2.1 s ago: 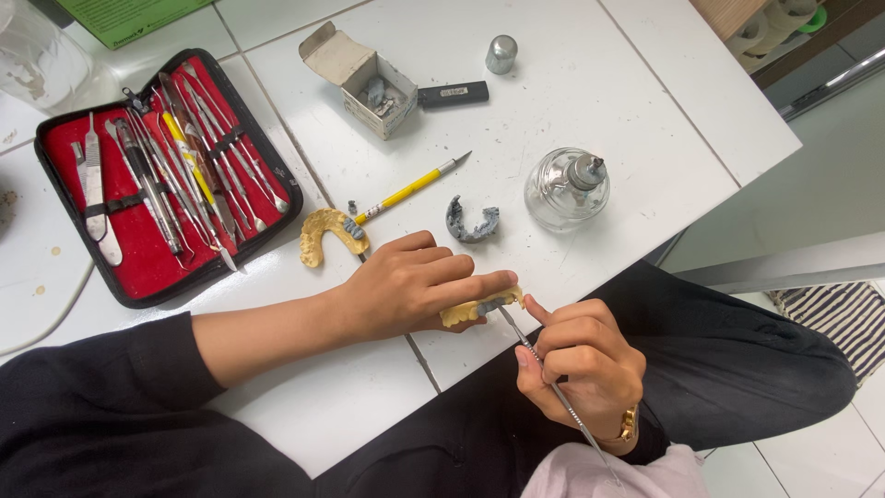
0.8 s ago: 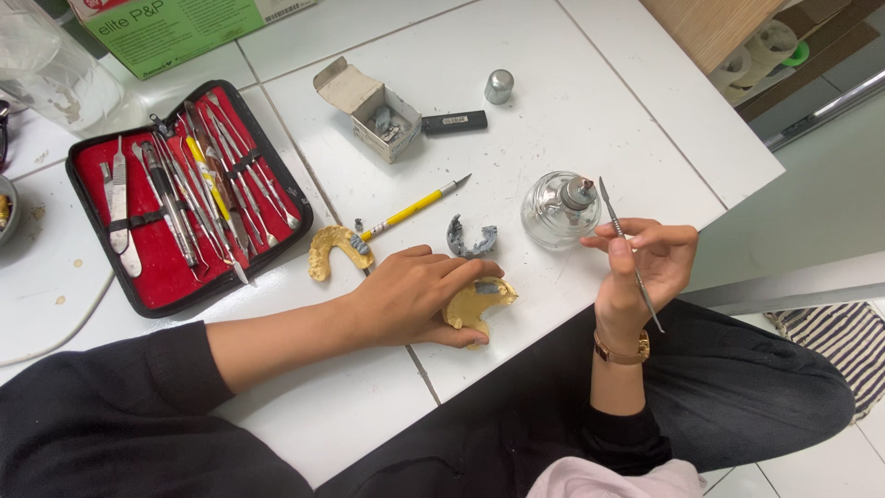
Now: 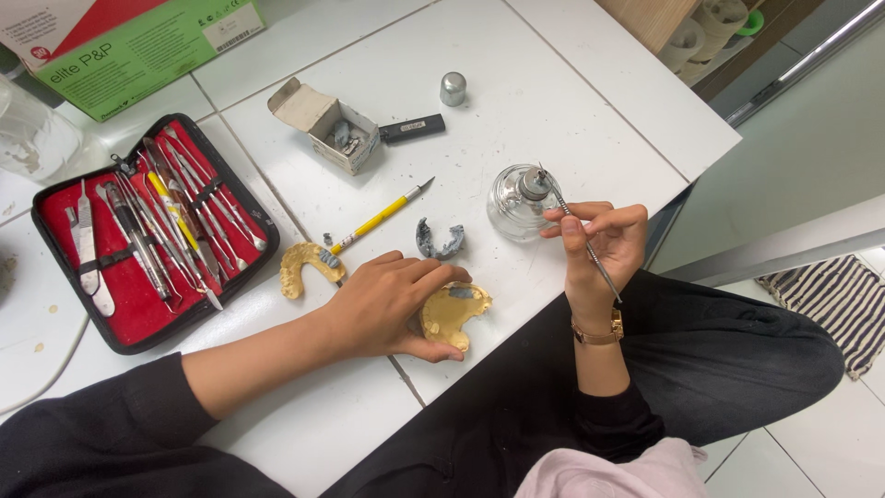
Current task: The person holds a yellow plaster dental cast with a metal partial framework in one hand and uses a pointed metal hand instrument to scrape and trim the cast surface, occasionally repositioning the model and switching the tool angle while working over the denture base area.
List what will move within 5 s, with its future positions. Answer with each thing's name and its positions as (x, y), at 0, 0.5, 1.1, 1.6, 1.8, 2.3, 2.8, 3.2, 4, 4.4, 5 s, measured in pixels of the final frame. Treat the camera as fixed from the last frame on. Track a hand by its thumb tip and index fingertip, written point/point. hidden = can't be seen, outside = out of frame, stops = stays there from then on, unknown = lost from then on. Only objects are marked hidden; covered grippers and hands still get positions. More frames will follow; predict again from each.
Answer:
yellow full-palate plaster dental cast: (451, 313) (453, 306) (455, 300) (450, 291) (451, 292) (445, 287) (445, 281) (448, 283) (452, 294) stops
pointed metal dental carving instrument: (582, 235) (582, 227) (586, 222) (587, 220) (588, 222) (591, 223) (590, 214) (575, 281) (529, 342) stops
left hand: (460, 363)/(461, 280) (461, 368)/(461, 276) (459, 358)/(461, 267) (457, 339)/(471, 265) (464, 337)/(479, 260) (460, 321)/(482, 258) (461, 316)/(484, 254) (459, 317)/(486, 258) (451, 319)/(485, 262) stops
right hand: (569, 215)/(592, 219) (569, 208)/(592, 210) (568, 204)/(595, 208) (570, 202)/(595, 206) (572, 205)/(597, 207) (577, 205)/(601, 209) (575, 202)/(600, 199) (546, 253)/(566, 245) (507, 322)/(528, 314) stops

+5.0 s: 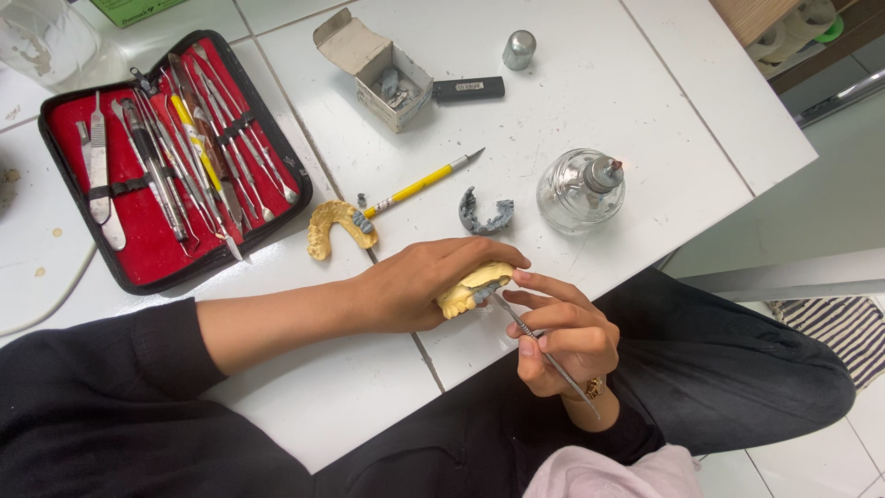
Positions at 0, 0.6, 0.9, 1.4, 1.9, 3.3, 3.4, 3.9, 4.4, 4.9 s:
yellow full-palate plaster dental cast: (474, 289) (478, 292) (479, 293) (478, 293) (476, 292) (475, 290) (478, 285) (477, 269) (476, 274) (478, 290)
pointed metal dental carving instrument: (546, 356) (566, 365) (564, 365) (561, 364) (567, 353) (569, 351) (573, 347) (587, 309) (580, 308) (579, 292)
left hand: (466, 312)/(516, 261) (474, 307)/(536, 257) (475, 306)/(534, 261) (475, 307)/(534, 259) (479, 311)/(522, 262) (480, 305)/(518, 259) (481, 298)/(518, 253) (486, 303)/(511, 235) (488, 312)/(517, 242) (489, 343)/(519, 265)
right hand: (524, 326)/(548, 325) (543, 338)/(564, 337) (541, 334)/(560, 333) (538, 330)/(557, 332) (551, 329)/(566, 323) (550, 324)/(569, 318) (557, 322)/(578, 316) (572, 271)/(598, 276) (562, 269)/(587, 277) (555, 276)/(576, 266)

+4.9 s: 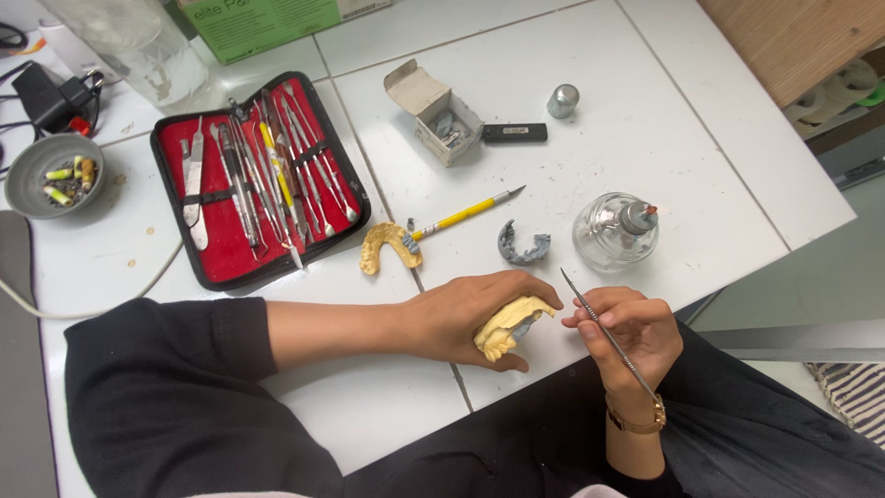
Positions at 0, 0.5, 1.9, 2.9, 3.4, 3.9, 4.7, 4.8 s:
pointed metal dental carving instrument: (608, 336) (632, 365) (621, 393) stops
left hand: (519, 377)/(553, 305) (519, 373)/(551, 296) (520, 349)/(567, 301) (515, 342)/(567, 299) stops
right hand: (586, 319)/(607, 311) (607, 355)/(625, 347) (593, 359)/(620, 360) (589, 357)/(614, 358) stops

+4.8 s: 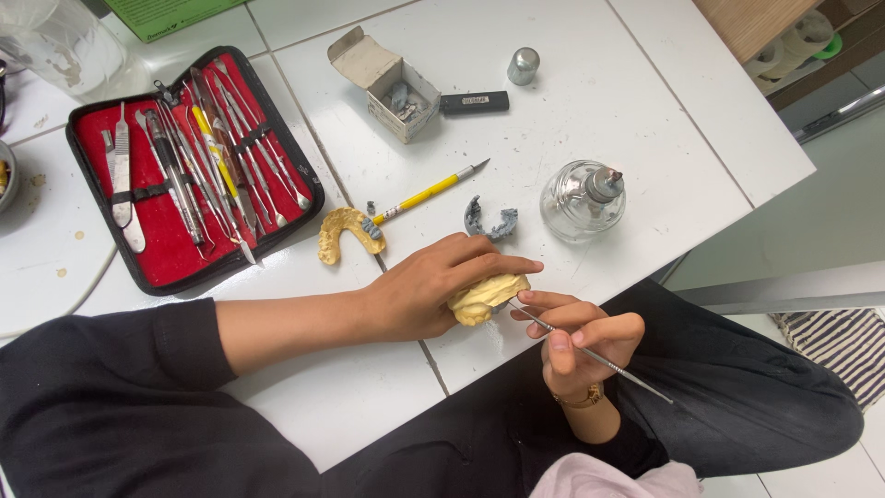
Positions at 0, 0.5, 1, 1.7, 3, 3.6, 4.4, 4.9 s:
yellow full-palate plaster dental cast: (487, 297) (487, 296) (486, 295) (466, 295) (474, 282) (481, 275) stops
pointed metal dental carving instrument: (592, 353) (592, 353) (596, 352) (576, 349) (655, 262) (640, 251) (636, 247) (629, 238)
left hand: (485, 317)/(535, 270) (487, 315)/(536, 269) (481, 314)/(531, 268) (481, 327)/(503, 267) (489, 318)/(506, 250) (485, 307)/(514, 247) stops
right hand: (562, 325)/(586, 322) (562, 325)/(587, 322) (570, 325)/(596, 322) (584, 341)/(568, 325) (643, 231)/(669, 239) (627, 225)/(647, 220) (623, 234)/(642, 233) (613, 225)/(636, 224)

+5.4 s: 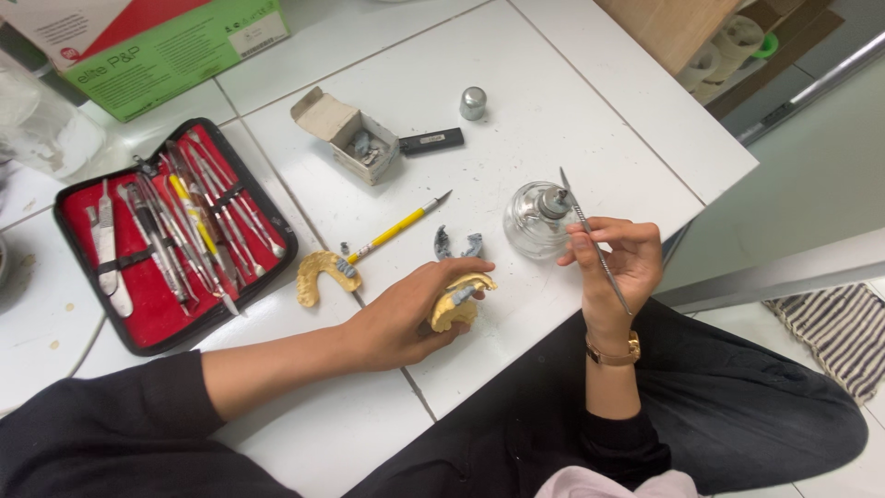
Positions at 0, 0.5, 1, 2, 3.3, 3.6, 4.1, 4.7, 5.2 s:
yellow full-palate plaster dental cast: (459, 300) (467, 285) (469, 284) (462, 301) (461, 313) stops
pointed metal dental carving instrument: (595, 243) (607, 231) (607, 230) (571, 324) (576, 348) stops
left hand: (463, 335)/(487, 266) (469, 318)/(492, 251) (470, 318)/(494, 251) (454, 327)/(497, 268) (456, 328)/(502, 281) stops
right hand: (578, 234)/(600, 233) (590, 222)/(615, 226) (590, 220)/(615, 224) (553, 326)/(567, 310) (539, 323)/(570, 325) stops

